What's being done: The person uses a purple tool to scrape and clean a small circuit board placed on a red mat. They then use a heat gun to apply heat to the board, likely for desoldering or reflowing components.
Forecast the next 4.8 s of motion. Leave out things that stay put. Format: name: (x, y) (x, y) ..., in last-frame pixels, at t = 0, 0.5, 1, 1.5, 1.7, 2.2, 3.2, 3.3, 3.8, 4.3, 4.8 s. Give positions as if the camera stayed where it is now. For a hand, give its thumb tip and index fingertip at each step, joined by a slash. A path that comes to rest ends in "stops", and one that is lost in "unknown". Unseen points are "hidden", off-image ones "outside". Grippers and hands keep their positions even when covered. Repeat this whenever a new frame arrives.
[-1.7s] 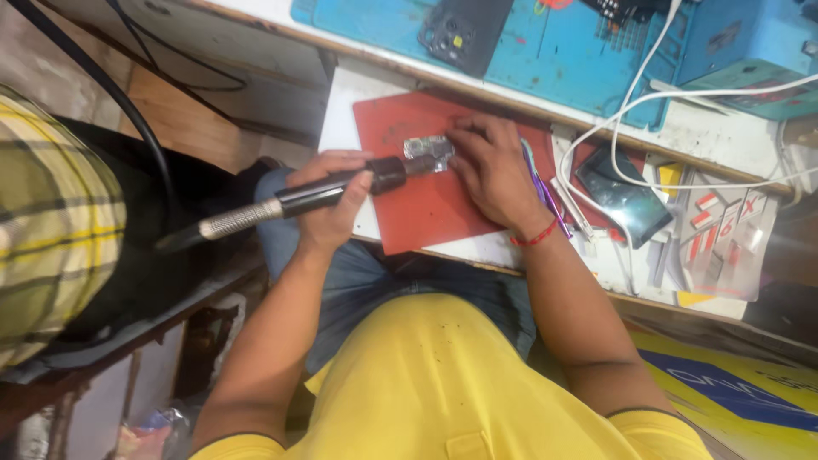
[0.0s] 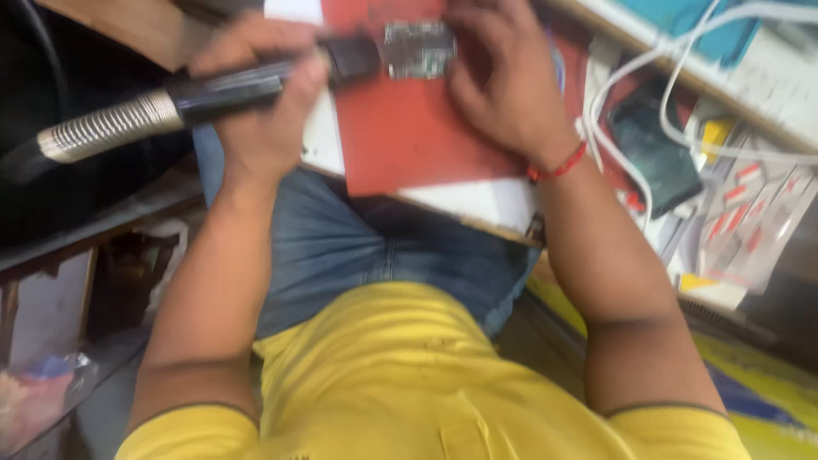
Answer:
left hand: (324, 60)/(306, 43) (338, 79)/(328, 66) (316, 46)/(306, 30) (301, 32)/(294, 25) (306, 41)/(301, 30) (311, 45)/(305, 31) (304, 32)/(291, 25) (331, 59)/(319, 46) (313, 41)/(299, 31) (321, 54)/(308, 40) (332, 74)/(319, 59)

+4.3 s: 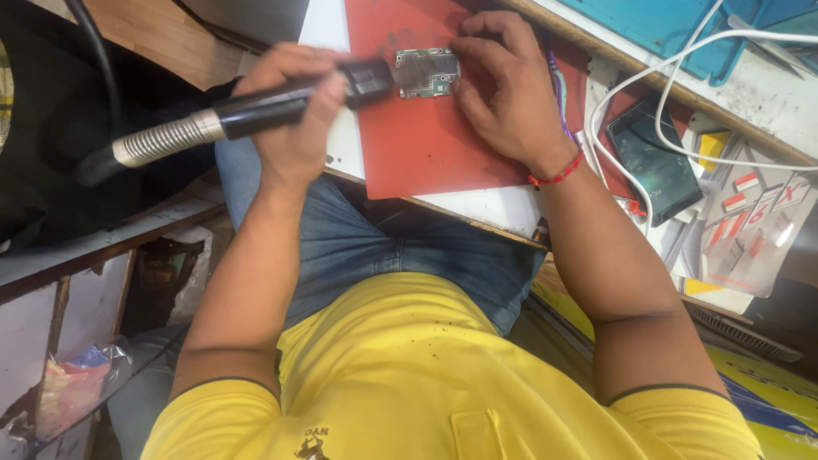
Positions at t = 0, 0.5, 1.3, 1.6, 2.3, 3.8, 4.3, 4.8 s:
left hand: (338, 86)/(327, 74) (348, 102)/(336, 90) (329, 75)/(317, 70) (341, 86)/(325, 71) (352, 101)/(335, 84) (353, 81)/(341, 69) (349, 81)/(332, 65) (370, 97)/(354, 79)
right hand: (442, 74)/(439, 24) (449, 74)/(447, 31) (451, 72)/(445, 29) (448, 74)/(447, 33) (449, 71)/(444, 26) (456, 73)/(452, 30) (469, 69)/(465, 29) (467, 65)/(461, 24)

